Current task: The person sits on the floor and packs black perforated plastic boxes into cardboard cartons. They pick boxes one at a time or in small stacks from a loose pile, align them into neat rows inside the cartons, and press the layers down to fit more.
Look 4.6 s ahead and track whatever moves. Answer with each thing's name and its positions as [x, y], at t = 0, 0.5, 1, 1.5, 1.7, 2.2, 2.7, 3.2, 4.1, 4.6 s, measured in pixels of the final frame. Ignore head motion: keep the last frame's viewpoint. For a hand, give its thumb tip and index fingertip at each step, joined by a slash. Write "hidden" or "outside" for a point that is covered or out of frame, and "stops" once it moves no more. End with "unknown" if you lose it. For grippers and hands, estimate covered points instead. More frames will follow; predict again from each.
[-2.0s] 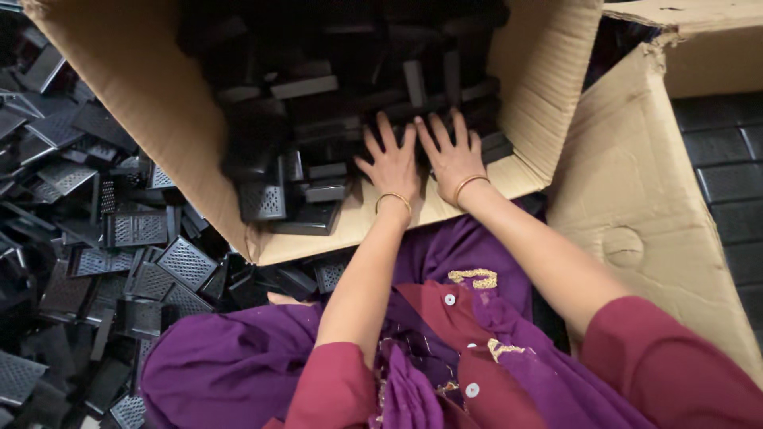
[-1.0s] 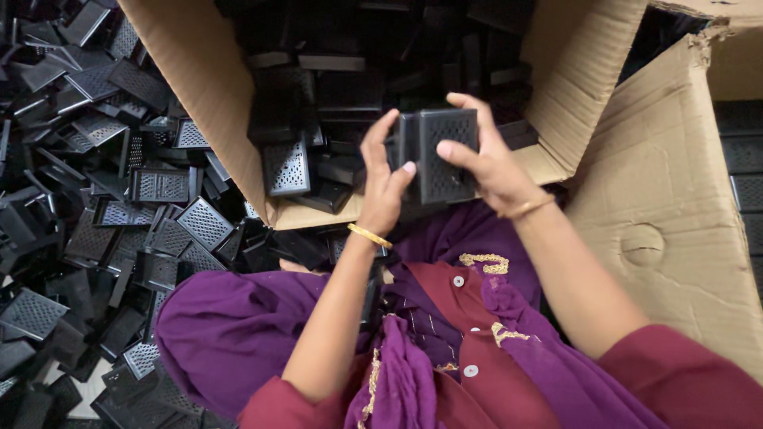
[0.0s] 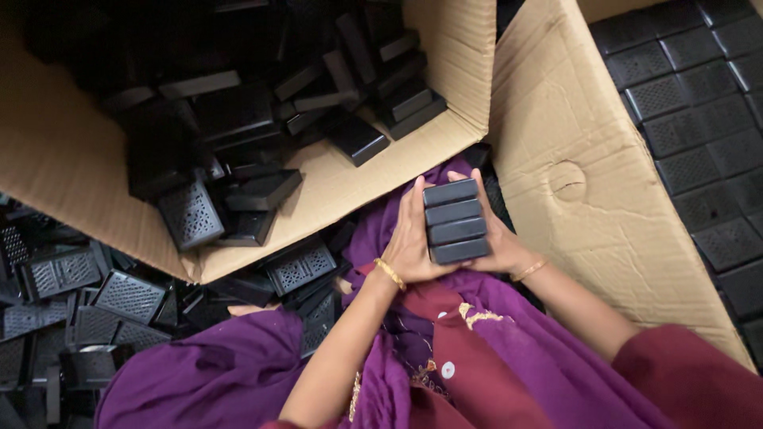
stack of black perforated plastic boxes: [455, 220] [474, 230] [586, 212] outside [674, 411] [611, 399] [614, 400] [601, 408] [601, 394] [593, 391]
left hand: [467, 263]/[417, 180] [471, 259]/[442, 202] [574, 261]/[617, 260] [656, 318]/[740, 307] [611, 323]/[651, 307] [610, 324]/[646, 315] [611, 329]/[649, 319] [611, 331]/[651, 322] [602, 315]/[643, 309] [598, 326]/[643, 316]
right hand: [452, 269]/[477, 173] [508, 244]/[504, 207] [663, 221]/[601, 209] outside outside/[696, 419] [642, 417]/[617, 411] [637, 415]/[607, 412] [622, 426]/[607, 428] [628, 412]/outside [598, 370]/[591, 419]

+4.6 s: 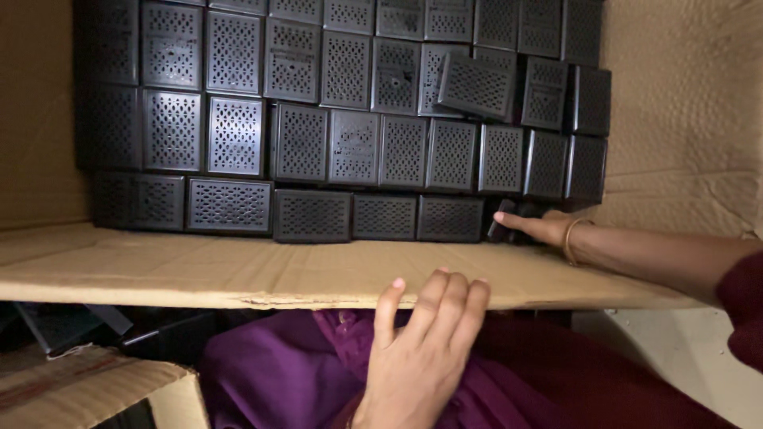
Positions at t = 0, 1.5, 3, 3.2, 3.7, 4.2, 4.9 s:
black perforated plastic box: hidden hidden hidden hidden hidden [130, 425] outside
left hand: [463, 330]/[473, 281] [461, 329]/[478, 276] [456, 329]/[468, 279] [461, 327]/[472, 277] [333, 383]/[310, 363] outside outside
right hand: [497, 218]/[529, 229] [510, 242]/[537, 250] [524, 243]/[497, 218] [519, 242]/[493, 218] [261, 305]/[227, 328] [113, 421]/outside outside

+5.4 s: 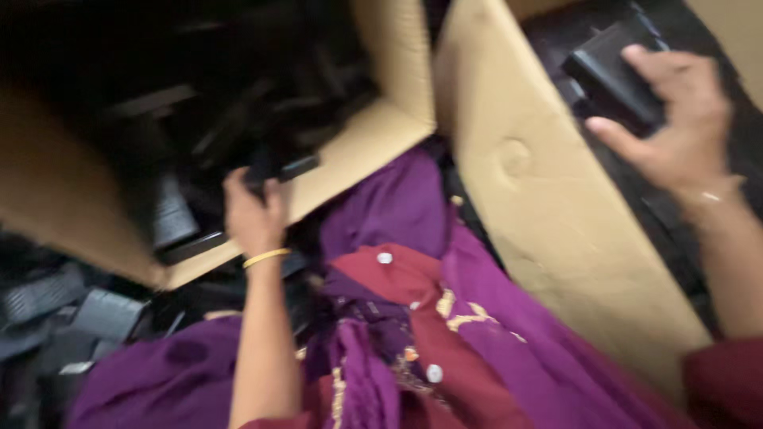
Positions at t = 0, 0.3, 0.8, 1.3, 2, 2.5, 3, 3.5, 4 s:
black perforated plastic box: [614, 81] [599, 139] [540, 217] hidden hidden hidden hidden hidden hidden
black perforated plastic box: [265, 169] [232, 190] [377, 114] [616, 159] [625, 174] [629, 181] [629, 181] [642, 215] hidden
black perforated plastic box: hidden hidden hidden hidden [207, 185] [207, 185] [190, 192] [176, 194] [162, 195]
left hand: [271, 183]/[241, 171] [239, 195]/[204, 176] [399, 127]/[372, 89] [617, 154]/[634, 88] [677, 191]/[672, 153] [343, 162]/[344, 140] [211, 207]/[136, 189] [189, 192]/[157, 199] [188, 211]/[155, 196]
right hand: [591, 131]/[631, 68] [580, 167]/[616, 126] [548, 250]/[546, 210] [531, 259]/[524, 217] [619, 229]/[615, 220] [620, 270]/[614, 263] [595, 263]/[595, 259] [637, 260]/[644, 207] [611, 325]/[606, 304]

